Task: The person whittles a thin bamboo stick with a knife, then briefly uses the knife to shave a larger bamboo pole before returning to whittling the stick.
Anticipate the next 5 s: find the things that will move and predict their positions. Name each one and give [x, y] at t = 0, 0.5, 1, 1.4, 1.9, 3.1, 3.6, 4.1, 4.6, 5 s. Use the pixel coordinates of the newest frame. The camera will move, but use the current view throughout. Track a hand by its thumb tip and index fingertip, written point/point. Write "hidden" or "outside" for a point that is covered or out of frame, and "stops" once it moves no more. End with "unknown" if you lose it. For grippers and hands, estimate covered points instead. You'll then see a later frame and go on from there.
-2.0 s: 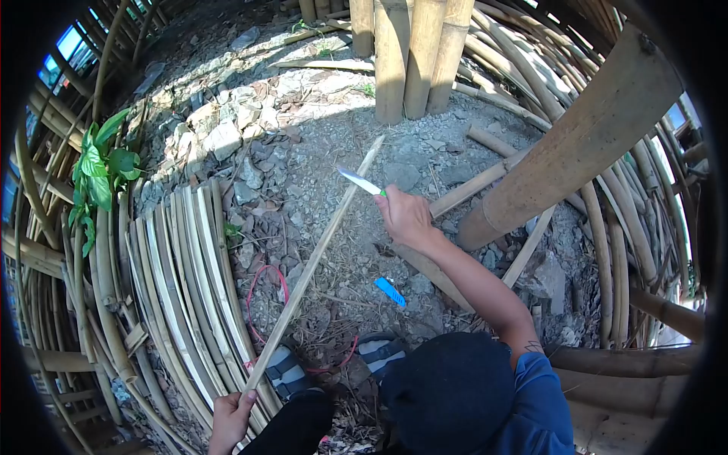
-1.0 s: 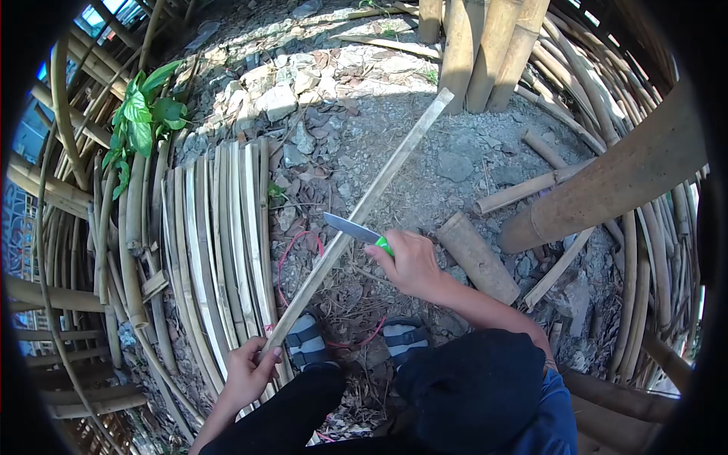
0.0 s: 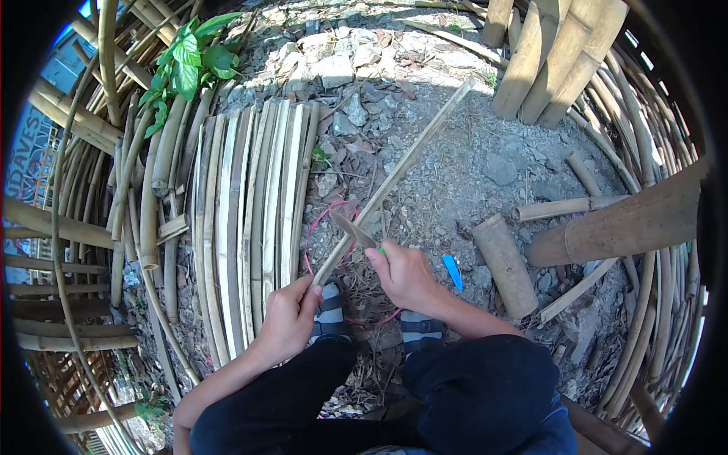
thin flat bamboo strip: [390, 182] [384, 183] [384, 178] [385, 177] [392, 179] [404, 192] [389, 181] [393, 177] [392, 172] [393, 183]
green-handled knife: [374, 246] [365, 246] [367, 242] [380, 223] [375, 239] [378, 259] [380, 245] [363, 261] [405, 208] [423, 182]
left hand: [318, 289]/[320, 295] [317, 288]/[318, 296] [316, 286]/[317, 294] [315, 285]/[315, 293] [315, 290]/[314, 299] [320, 296]/[319, 285] [312, 290]/[313, 269] [311, 290]/[310, 272] [312, 287]/[310, 267] [311, 294]/[310, 275]
right hand: [370, 251]/[388, 259] [358, 254]/[375, 261] [360, 251]/[379, 256] [373, 228]/[392, 234] [364, 249]/[383, 252] [369, 266]/[389, 269] [371, 250]/[392, 256] [353, 274]/[374, 270] [402, 216]/[415, 231] [421, 184]/[429, 206]

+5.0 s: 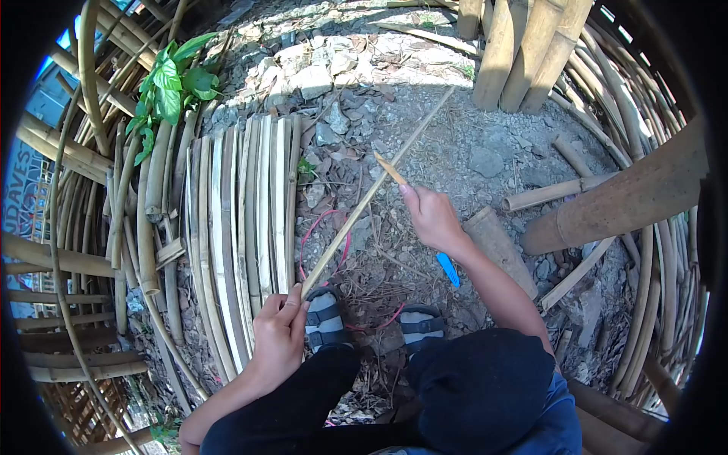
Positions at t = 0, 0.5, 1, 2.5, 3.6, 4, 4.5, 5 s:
green-handled knife: [405, 184] [381, 207] [363, 244] [388, 209] [344, 286] [373, 235] [394, 204] [393, 213]
right hand: [402, 186]/[413, 207] [382, 211]/[396, 228] [358, 253]/[378, 260] [385, 220]/[402, 232] [336, 299]/[359, 298] [368, 241]/[385, 244] [393, 211]/[408, 221] [389, 221]/[403, 232]

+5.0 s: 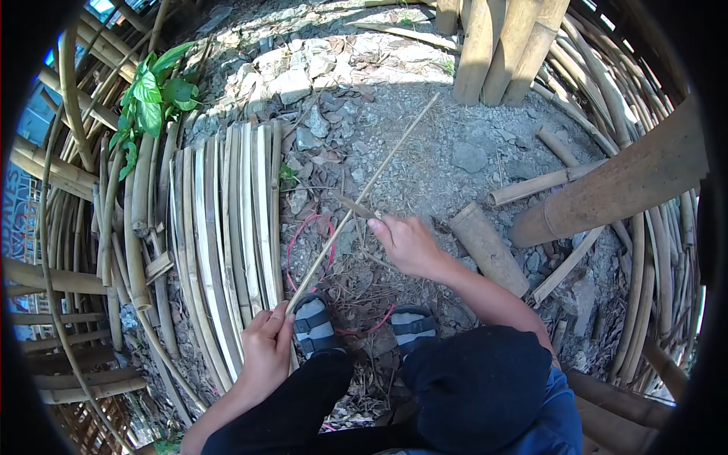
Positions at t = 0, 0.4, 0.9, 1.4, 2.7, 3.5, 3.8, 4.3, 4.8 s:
thin flat bamboo strip: [359, 200] [353, 199] [364, 207] [357, 216] [340, 228] [343, 234] stops
green-handled knife: [374, 216] [380, 204] [378, 221] [398, 201] [475, 202] [489, 208] [490, 200] [497, 209] [509, 220]
left hand: [290, 318]/[289, 304] [289, 318]/[288, 304] [288, 324]/[289, 310] [285, 327]/[282, 313] [267, 331]/[264, 322] stops
right hand: [371, 225]/[387, 235] [374, 207]/[392, 214] [377, 225]/[393, 230] [403, 202]/[413, 217] [472, 204]/[477, 214] [488, 214]/[497, 224] [491, 203]/[494, 207] [501, 205]/[501, 209] [516, 207]/[518, 212]

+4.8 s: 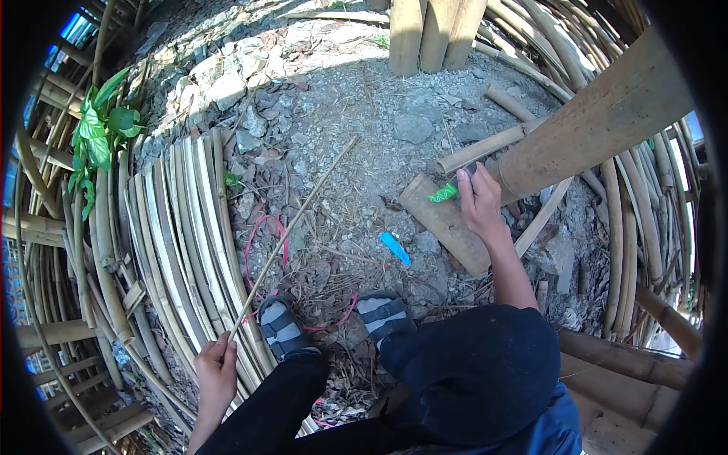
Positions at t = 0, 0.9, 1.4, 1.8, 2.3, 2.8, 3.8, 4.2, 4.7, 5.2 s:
thin flat bamboo strip: [286, 234] [288, 236] [286, 237] [286, 236] [286, 236] [286, 237] [244, 194] [276, 206] [294, 193] [294, 186]
green-handled knife: [455, 188] [469, 185] [474, 197] [472, 187] [470, 197] [478, 181] [394, 294] [340, 314] [284, 295] [283, 296]
left hand: [232, 344]/[227, 335] [232, 343]/[228, 333] [232, 343]/[229, 333] [232, 344]/[229, 335] [232, 345]/[229, 336] [231, 343]/[228, 333] [221, 331]/[231, 313] [242, 330]/[249, 317] [250, 313]/[261, 316] [249, 316]/[259, 325]
right hand: [460, 173]/[463, 177] [471, 170]/[476, 188] [479, 189]/[481, 205] [480, 181]/[480, 189] [485, 185]/[488, 194] [493, 174]/[496, 185] [380, 238]/[365, 264] [337, 295]/[325, 333] [276, 302]/[299, 304] [271, 306]/[299, 294]

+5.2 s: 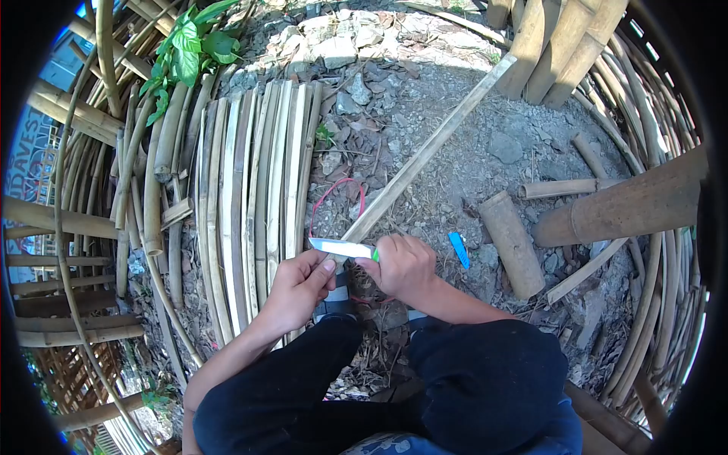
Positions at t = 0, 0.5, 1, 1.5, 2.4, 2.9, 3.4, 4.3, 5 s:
thin flat bamboo strip: [423, 156] [401, 159] [408, 163] [398, 161] [401, 164] [397, 165] [408, 171] [398, 170] [393, 165]
green-handled knife: [371, 253] [461, 173] [359, 260] [386, 226] [408, 207] [464, 155] [372, 240] [416, 193] [392, 214]
left hand: [332, 261]/[336, 273] [312, 266]/[319, 276] [321, 266]/[328, 270] [315, 265]/[322, 278] [313, 270]/[319, 281] [308, 274]/[310, 290] [318, 276]/[318, 280] [311, 276]/[312, 283] [310, 273]/[307, 288]
right hand: [356, 258]/[386, 256] [454, 179]/[465, 199] [349, 266]/[372, 272] [375, 230]/[402, 237] [398, 210]/[420, 220] [466, 155]/[474, 176] [362, 247]/[386, 248] [408, 195]/[425, 208] [383, 218]/[404, 223]

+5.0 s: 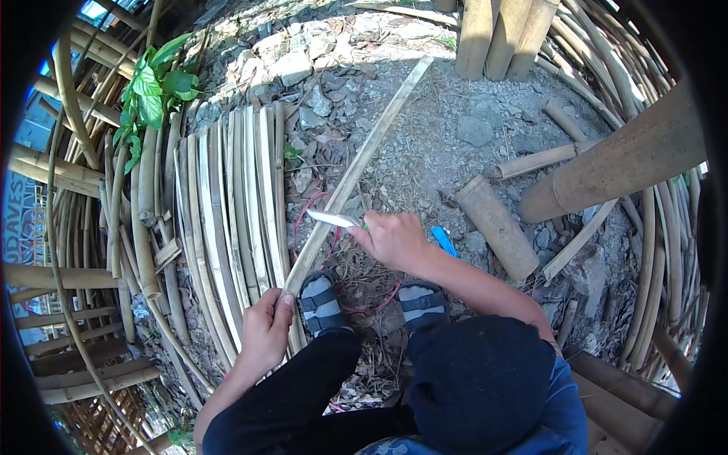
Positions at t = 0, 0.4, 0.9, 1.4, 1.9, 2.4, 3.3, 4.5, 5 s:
thin flat bamboo strip: [351, 175] [353, 172] [356, 169] [365, 176] [370, 181] [373, 188] [369, 162] hidden [349, 181]
green-handled knife: [361, 224] [370, 206] [387, 198] [416, 153] [415, 169] [417, 169] [382, 222] [339, 267] [396, 162]
left hand: [289, 296]/[291, 310] [286, 297]/[289, 310] [284, 299]/[288, 312] [283, 301]/[283, 322] [281, 306]/[282, 331] [270, 319]/[268, 342] [281, 313]/[274, 332] unknown
right hand: [351, 230]/[374, 230] [364, 208]/[387, 215] [379, 199]/[400, 209] [407, 155]/[425, 167] [412, 163]/[428, 176] [410, 177]/[428, 180] [376, 233]/[392, 231] [335, 270]/[359, 265] [389, 167]/[408, 175]

